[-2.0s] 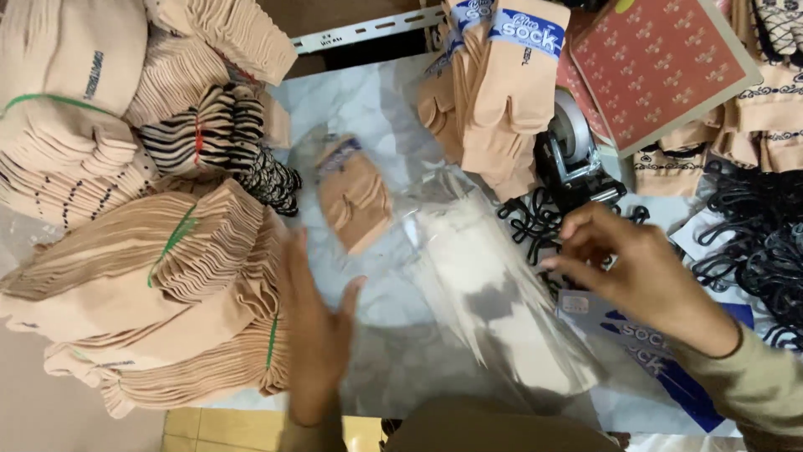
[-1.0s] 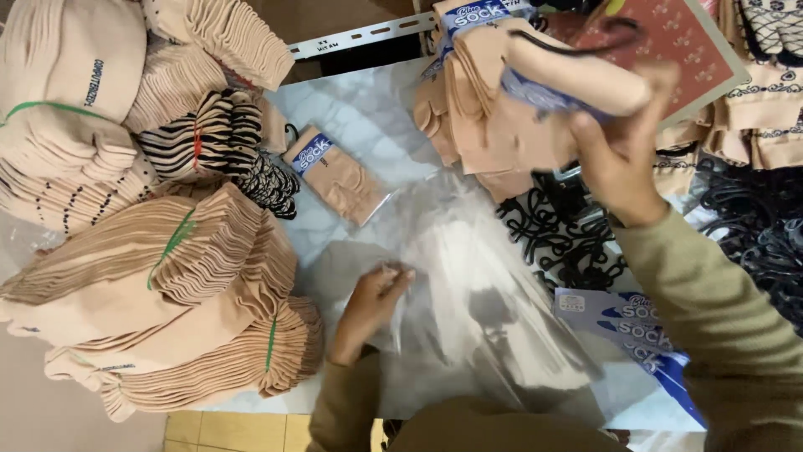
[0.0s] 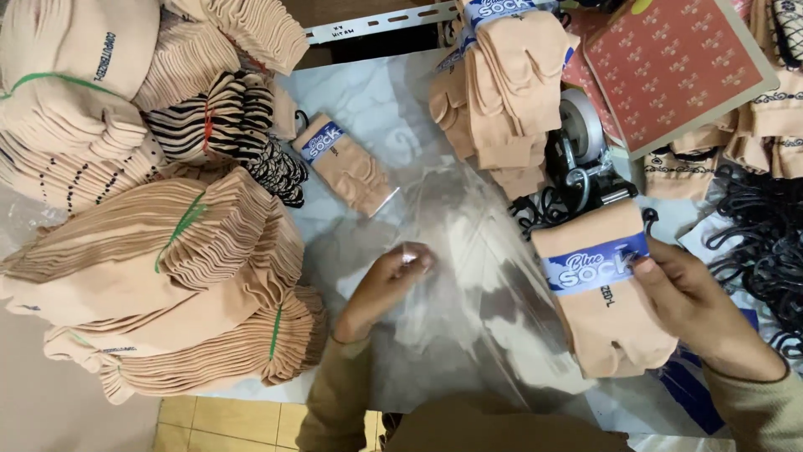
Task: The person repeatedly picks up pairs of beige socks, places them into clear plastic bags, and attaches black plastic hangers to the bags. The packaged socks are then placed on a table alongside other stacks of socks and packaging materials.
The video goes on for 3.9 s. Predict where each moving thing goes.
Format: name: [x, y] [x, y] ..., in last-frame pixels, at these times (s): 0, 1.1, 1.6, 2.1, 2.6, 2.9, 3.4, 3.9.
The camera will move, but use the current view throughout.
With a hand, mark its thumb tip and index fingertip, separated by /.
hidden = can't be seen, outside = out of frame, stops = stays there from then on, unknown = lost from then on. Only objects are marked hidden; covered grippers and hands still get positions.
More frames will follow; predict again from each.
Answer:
beige sock pair with blue label: [605, 291] [546, 283] [503, 289] [520, 283] [506, 310] [520, 334] [554, 240] [517, 318]
clear plastic bag: [458, 282] [530, 263] [497, 281] [520, 287] [508, 308] [523, 332] [549, 266] [517, 306]
left hand: [428, 260]/[435, 263] [482, 229]/[508, 200] [469, 250]/[483, 225] [470, 250]/[471, 255] [521, 287]/[521, 248] [537, 317]/[542, 263] [511, 339]/[534, 322] [520, 268]/[513, 261]
right hand: [636, 260]/[602, 242] [557, 257]/[581, 188] [561, 397]/[528, 358] [557, 332]/[545, 315] [572, 273]/[558, 198] [589, 279]/[568, 267] [583, 295]/[533, 271] [527, 299]/[512, 260]

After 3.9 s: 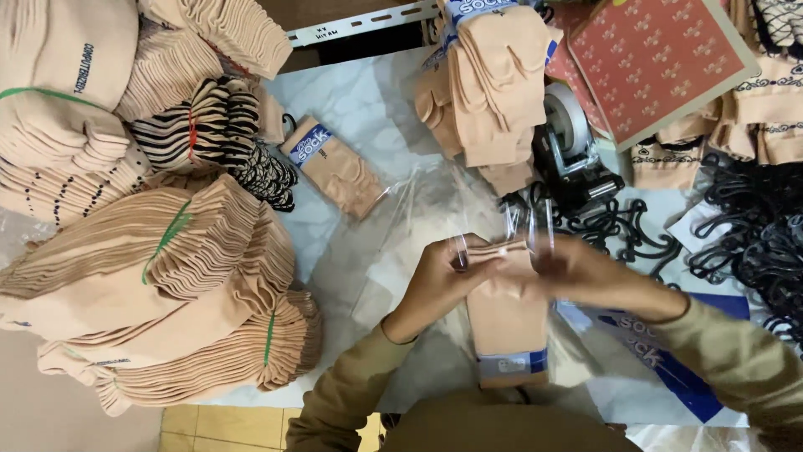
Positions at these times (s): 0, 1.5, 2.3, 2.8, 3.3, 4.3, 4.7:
beige sock pair with blue label: [508, 314] [522, 295] [354, 101] stops
beige sock pair with blue label: [498, 69] [498, 69] [488, 59] [557, 146] [590, 283] [508, 285] [512, 310]
clear plastic bag: [508, 301] [522, 295] [354, 101] stops
clear plastic bag: hidden hidden [413, 286] [434, 295] [462, 270] [470, 246] [509, 306]
left hand: [510, 264]/[503, 257] [499, 282]/[515, 258] [404, 308]/[393, 289] [387, 293]/[398, 281] [412, 186]/[406, 186] [457, 224]/[459, 193] [476, 265]/[503, 273]
right hand: [518, 294]/[503, 256] [513, 278]/[549, 241] [475, 18]/[493, 2] [568, 108]/[554, 94] [631, 264]/[636, 222] [523, 306]/[561, 316] [560, 293]/[561, 322]

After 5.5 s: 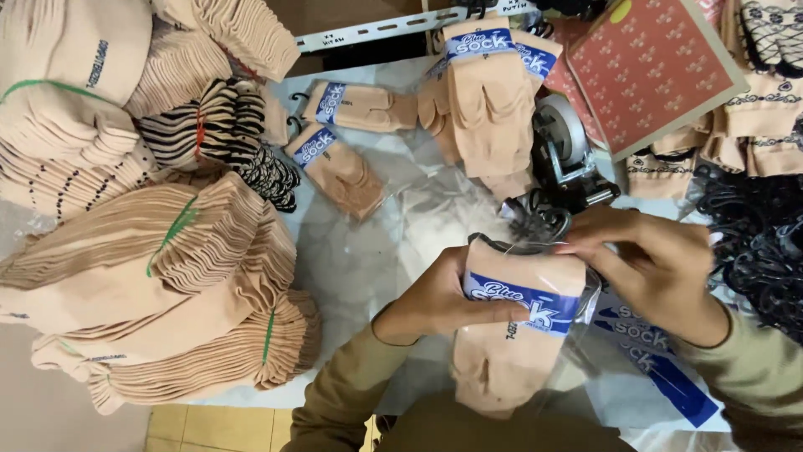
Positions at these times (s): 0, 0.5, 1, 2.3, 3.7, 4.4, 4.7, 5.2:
beige sock pair with blue label: [514, 324] [541, 231] [501, 320] [489, 297] [354, 173] stops
beige sock pair with blue label: [489, 95] [489, 95] [489, 95] [489, 95] [508, 181] [533, 275] [535, 270] [493, 275]
clear plastic bag: [517, 316] [536, 256] [501, 304] [489, 297] [354, 173] stops
clear plastic bag: hidden hidden hidden hidden [438, 291] [467, 254] [517, 240] [463, 240]
left hand: [522, 316]/[530, 281] [517, 322]/[526, 312] [500, 258]/[498, 249] [447, 260]/[461, 256] [391, 274]/[395, 260] [401, 184]/[427, 160] [486, 234]/[502, 202] [484, 243]/[477, 238]
right hand: [571, 249]/[570, 236] [663, 98]/[640, 77] [520, 323]/[513, 304] [598, 233]/[592, 223] [514, 180]/[502, 151] [555, 254]/[554, 212] [551, 255]/[565, 207] [520, 304]/[542, 332]

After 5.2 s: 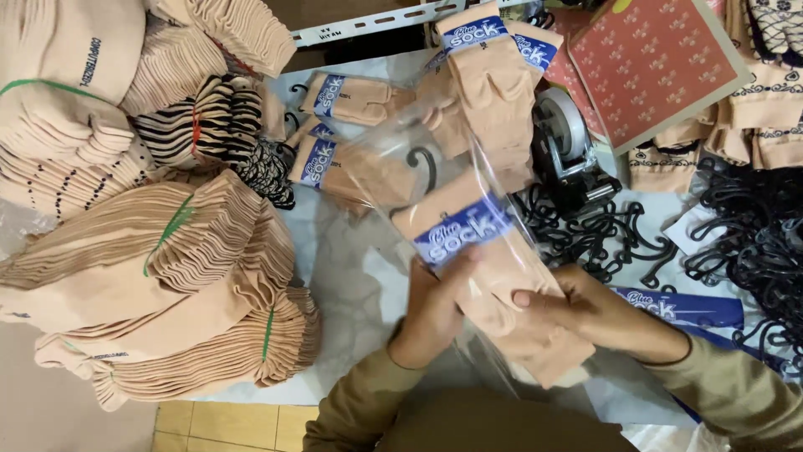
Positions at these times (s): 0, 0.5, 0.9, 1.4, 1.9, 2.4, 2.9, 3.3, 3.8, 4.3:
beige sock pair with blue label: [492, 274] [499, 299] [482, 284] [510, 311] [523, 264] [508, 319] [506, 329] [506, 331] [523, 289] [345, 149]
clear plastic bag: [462, 239] [499, 293] [486, 263] [512, 308] [527, 276] [508, 308] [506, 326] [506, 329] [523, 289] [345, 149]
left hand: [482, 242]/[476, 236] [467, 253]/[500, 262] [487, 251]/[488, 221] [520, 301]/[525, 258] [471, 309]/[516, 289] [495, 253]/[491, 252] [478, 284]/[435, 288] [473, 289]/[468, 288] [484, 272]/[492, 262] [462, 293]/[415, 256]
right hand: [520, 302]/[542, 330] [529, 323]/[535, 315] [594, 240]/[569, 170] [554, 241]/[556, 238] [537, 271]/[514, 238] [518, 241]/[497, 226] [596, 281]/[568, 290] [609, 207]/[602, 204] [534, 286]/[544, 250] [552, 166]/[562, 161]

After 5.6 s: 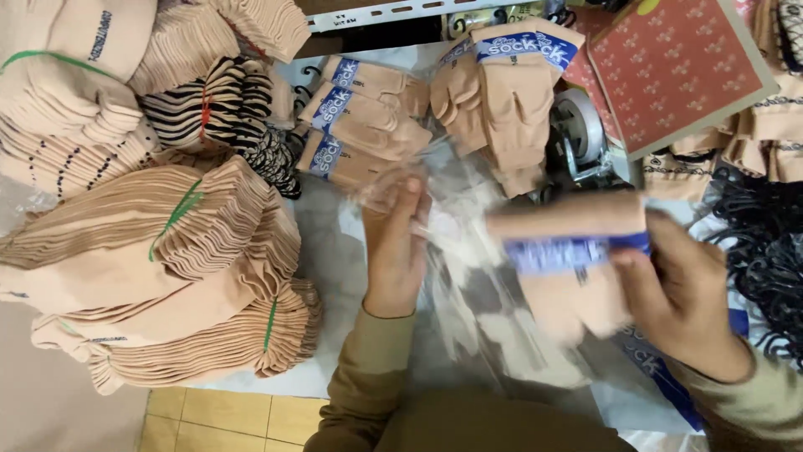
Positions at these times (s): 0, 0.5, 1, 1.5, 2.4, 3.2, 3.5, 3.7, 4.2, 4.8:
beige sock pair with blue label: [571, 264] [545, 278] [538, 288] [511, 280] [486, 269] [573, 275] [529, 229] [539, 271] [512, 321] [502, 302]
clear plastic bag: [454, 257] [502, 241] [514, 257] [484, 248] [489, 274] [566, 280] [528, 254] [541, 252] [511, 315] [502, 302]
left hand: [417, 181]/[412, 173] [444, 195]/[484, 159] [521, 262]/[527, 250] [497, 228]/[497, 215] [455, 215]/[468, 214] [549, 319]/[547, 287] [515, 310]/[528, 288] [456, 242]/[453, 192] [475, 247]/[499, 234] [469, 258]/[463, 247]
right hand: [620, 254]/[613, 232] [562, 251]/[559, 199] [567, 277]/[587, 222] [529, 299]/[540, 330] [530, 350]/[525, 351] [655, 150]/[704, 196] [548, 238]/[525, 226] [554, 272]/[538, 249] [551, 248]/[534, 245] [606, 188]/[599, 190]

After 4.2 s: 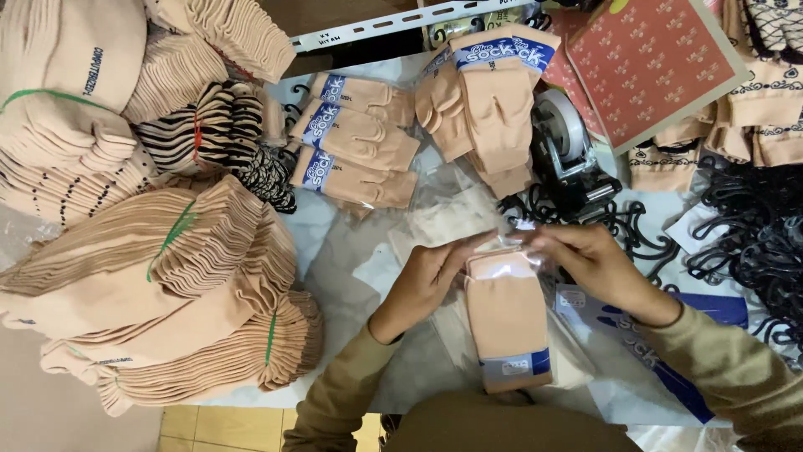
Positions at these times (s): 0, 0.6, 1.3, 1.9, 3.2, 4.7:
beige sock pair with blue label: [507, 320] [497, 302] [505, 306] [349, 127] stops
beige sock pair with blue label: [497, 103] [497, 103] [497, 103] [497, 103] [532, 235] [482, 263]
clear plastic bag: [507, 314] [497, 302] [505, 306] [349, 127] stops
clear plastic bag: hidden hidden hidden [467, 318] [458, 254] [487, 279]
left hand: [465, 249]/[488, 235] [459, 260]/[455, 250] [470, 281]/[480, 271] [439, 322]/[434, 307] [398, 185]/[401, 176] [439, 238]/[448, 233]
right hand: [541, 246]/[524, 243] [591, 183]/[585, 185] [498, 287]/[533, 255] [489, 317]/[502, 312] [579, 217]/[592, 170] [517, 339]/[515, 338]

